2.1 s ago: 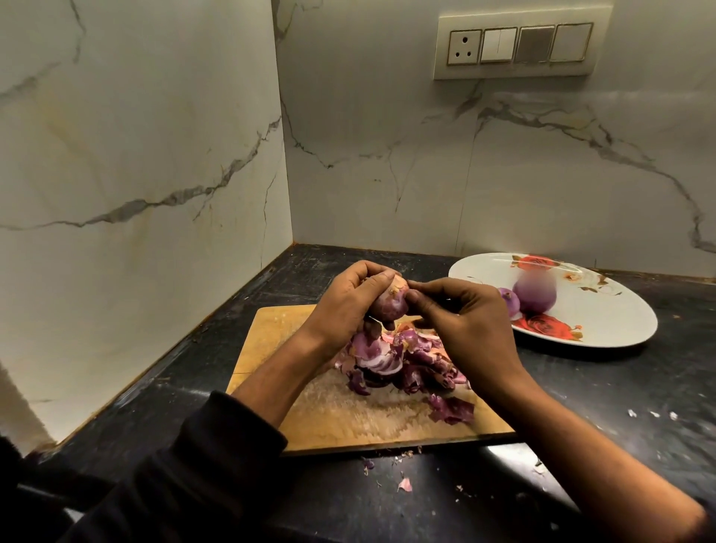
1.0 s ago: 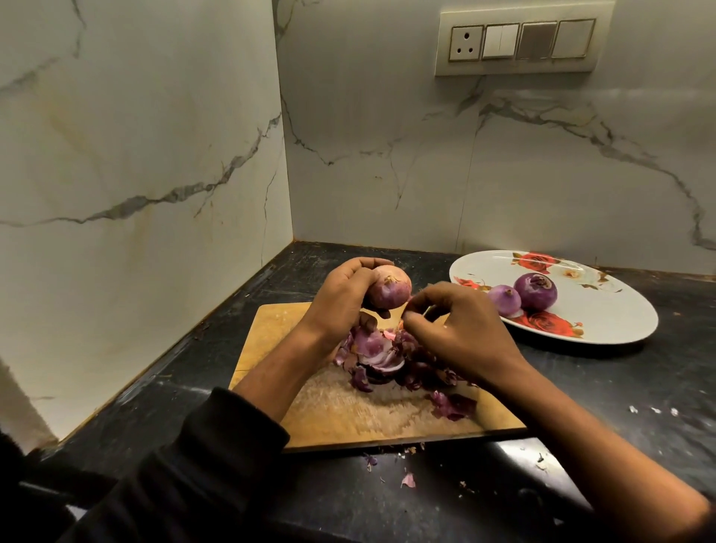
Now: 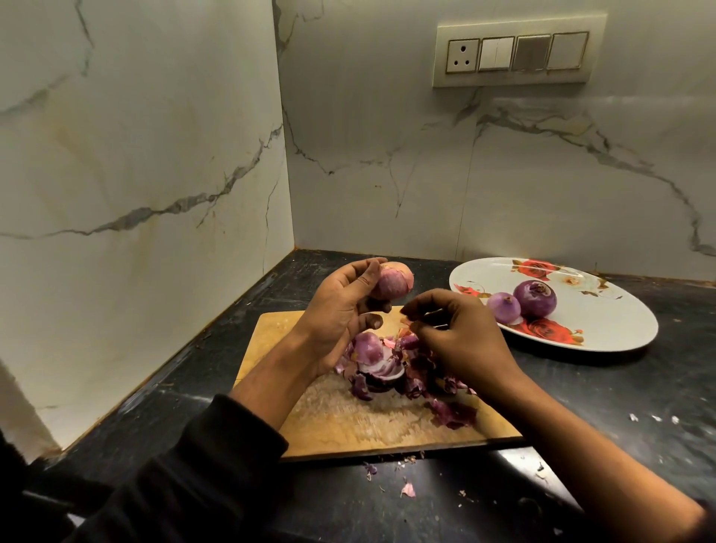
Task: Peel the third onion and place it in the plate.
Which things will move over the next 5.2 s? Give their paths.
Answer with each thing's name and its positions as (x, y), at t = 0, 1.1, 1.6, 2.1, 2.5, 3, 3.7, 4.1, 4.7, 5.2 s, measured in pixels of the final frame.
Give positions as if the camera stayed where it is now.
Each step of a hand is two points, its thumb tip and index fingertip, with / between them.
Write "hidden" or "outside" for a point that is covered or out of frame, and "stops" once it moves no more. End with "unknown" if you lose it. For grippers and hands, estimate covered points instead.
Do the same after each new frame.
small red onion: (392, 281) (403, 295) (403, 295) (406, 296) (398, 291) (402, 298) (397, 301) (401, 301) stops
left hand: (376, 265)/(387, 266) (402, 289)/(412, 275) (401, 287)/(410, 280) (403, 289)/(415, 280) (393, 281)/(406, 275) (396, 282)/(406, 282) (399, 279)/(409, 296) (398, 281)/(407, 290) (400, 285)/(409, 288) (404, 290)/(413, 280)
right hand: (414, 324)/(401, 310) (424, 290)/(422, 276) (423, 292)/(421, 280) (432, 287)/(432, 276) (430, 282)/(431, 291) (420, 291)/(415, 275) (416, 294)/(417, 286) (424, 285)/(422, 278) (420, 284)/(419, 280) (425, 280)/(423, 277)

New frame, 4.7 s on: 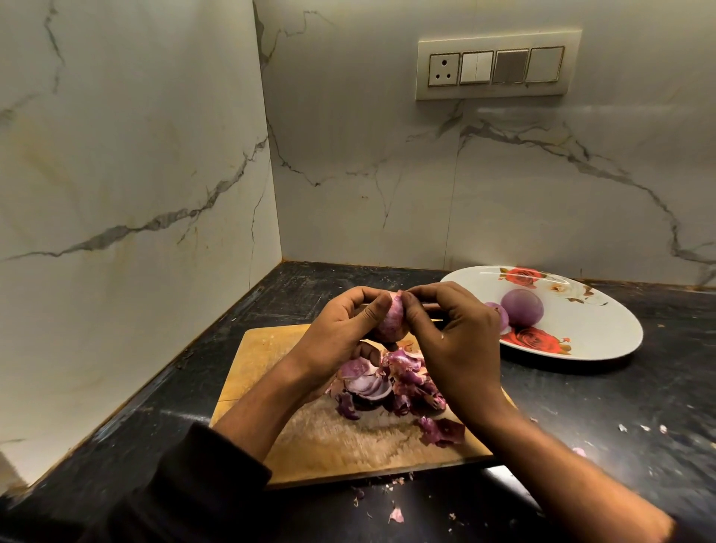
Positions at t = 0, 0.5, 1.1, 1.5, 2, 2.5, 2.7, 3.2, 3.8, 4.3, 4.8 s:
small red onion: (389, 317) (389, 316) (386, 315) (388, 319) (393, 313) (391, 314) (391, 311) (373, 297) (386, 308) stops
left hand: (385, 300)/(395, 302) (389, 305)/(399, 294) (383, 300)/(388, 295) (388, 305)/(392, 300) (391, 309)/(399, 295) (389, 313)/(397, 291) (384, 307)/(395, 290) (370, 293)/(380, 283) (386, 307)/(385, 294) stops
right hand: (406, 298)/(405, 294) (411, 295)/(409, 291) (401, 304)/(400, 293) (407, 296)/(405, 296) (421, 290)/(416, 293) (430, 291)/(420, 294) (438, 293)/(431, 293) (394, 325)/(392, 316) (403, 303)/(401, 290) (412, 297)/(409, 292) (405, 301)/(404, 291)

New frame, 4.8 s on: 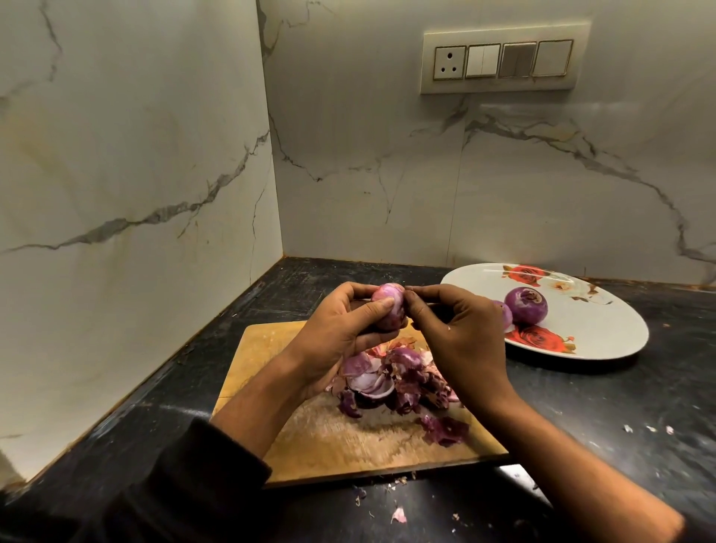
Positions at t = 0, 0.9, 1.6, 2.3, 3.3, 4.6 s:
left hand: (388, 301)/(386, 291) (381, 295)/(387, 290) (388, 298)/(395, 295) (383, 300)/(395, 297) (399, 319)/(398, 303) (381, 297)/(380, 283)
right hand: (409, 298)/(407, 288) (404, 293)/(407, 290) (408, 295)/(410, 300) (406, 294)/(403, 297) (407, 300)/(404, 298) (393, 304)/(392, 286)

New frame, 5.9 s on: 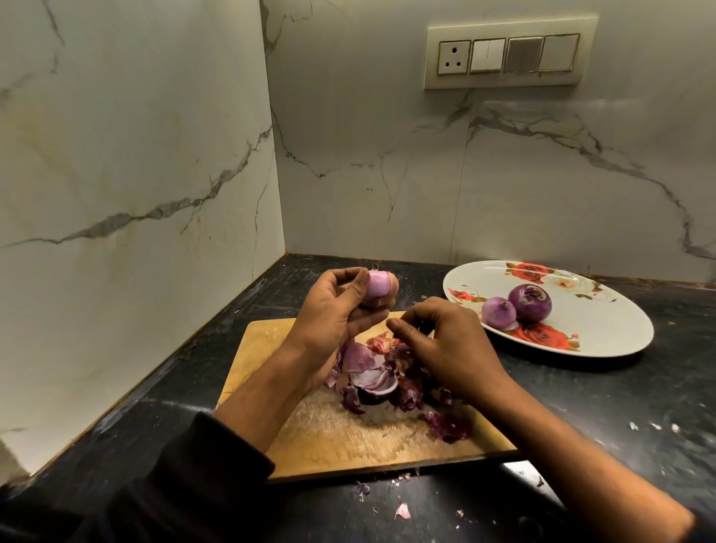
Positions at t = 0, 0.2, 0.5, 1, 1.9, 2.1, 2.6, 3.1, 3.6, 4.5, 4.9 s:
small red onion: (377, 289) (375, 287) (390, 293) (394, 304) (401, 307) (401, 308) (392, 299) (379, 291) (387, 297) stops
left hand: (364, 274)/(367, 273) (364, 269)/(365, 277) (377, 278)/(379, 281) (394, 293)/(397, 287) (406, 315)/(408, 286) (407, 317)/(408, 287) (383, 289)/(396, 279) (379, 279)/(381, 274) (382, 283)/(385, 280) (376, 280)/(382, 280) (364, 282)/(384, 281)
right hand: (389, 322)/(393, 323) (392, 313)/(402, 301) (398, 300)/(403, 275) (413, 293)/(413, 280) (423, 287)/(418, 283) (428, 284)/(424, 282) (426, 301)/(421, 297) (399, 298)/(403, 276) (401, 299)/(404, 274) (406, 293)/(404, 282) (410, 295)/(409, 287)

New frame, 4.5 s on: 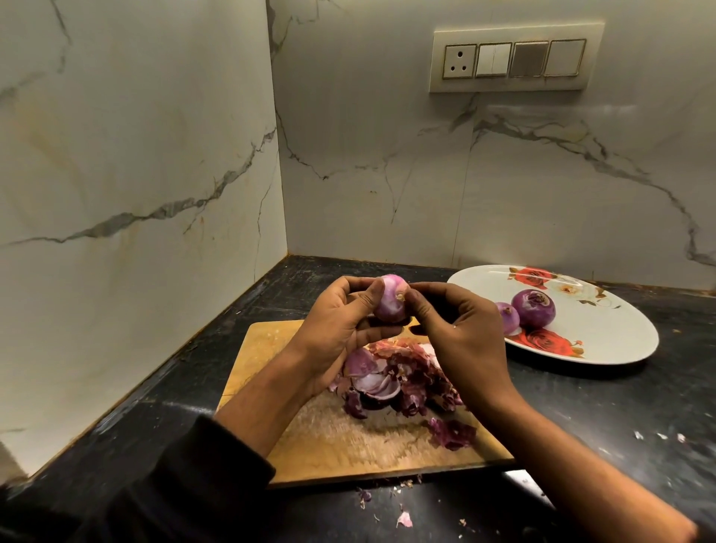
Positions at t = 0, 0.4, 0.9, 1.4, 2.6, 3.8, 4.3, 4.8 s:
left hand: (380, 284)/(385, 284) (368, 286)/(388, 285) (365, 283)/(394, 284) (363, 279)/(382, 277) (381, 289)/(381, 277) (385, 289)/(401, 278) (392, 293)/(397, 283) (395, 299)/(396, 284)
right hand: (409, 297)/(408, 286) (414, 299)/(412, 291) (414, 308)/(406, 292) (397, 327)/(392, 301) (389, 311)/(404, 275) (401, 299)/(410, 270) (413, 296)/(415, 271) (416, 300)/(420, 288)

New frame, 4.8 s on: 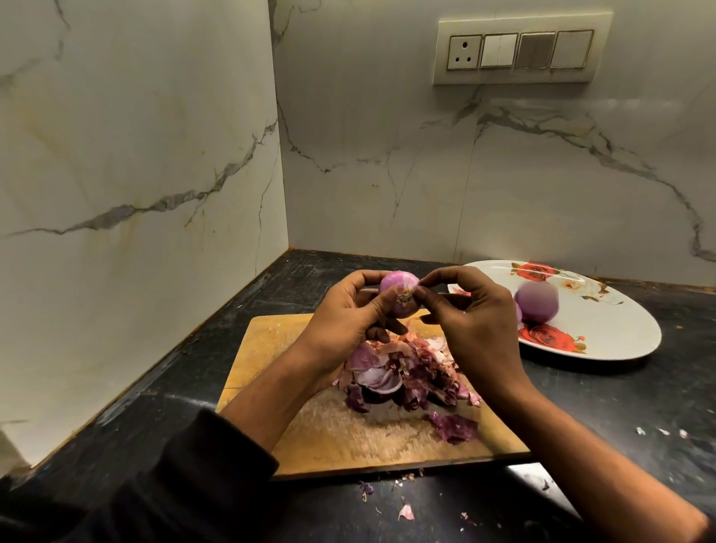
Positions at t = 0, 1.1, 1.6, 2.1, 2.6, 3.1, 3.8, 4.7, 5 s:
small red onion: (399, 293) (401, 294) (394, 287) (381, 289) (387, 293) (390, 296) (397, 298) (391, 292) (385, 287)
left hand: (397, 293)/(398, 278) (393, 288)/(401, 284) (380, 280)/(395, 278) (384, 271)/(390, 280) (387, 282)/(395, 273) (391, 299)/(398, 269) (387, 294)/(399, 273) (385, 284)/(394, 268) (380, 281)/(382, 264)
right hand: (418, 294)/(423, 282) (423, 299)/(422, 291) (425, 301)/(422, 291) (418, 301)/(419, 293) (428, 301)/(418, 287) (413, 298)/(413, 291) (437, 292)/(429, 280) (436, 302)/(425, 298) (410, 309)/(401, 305)

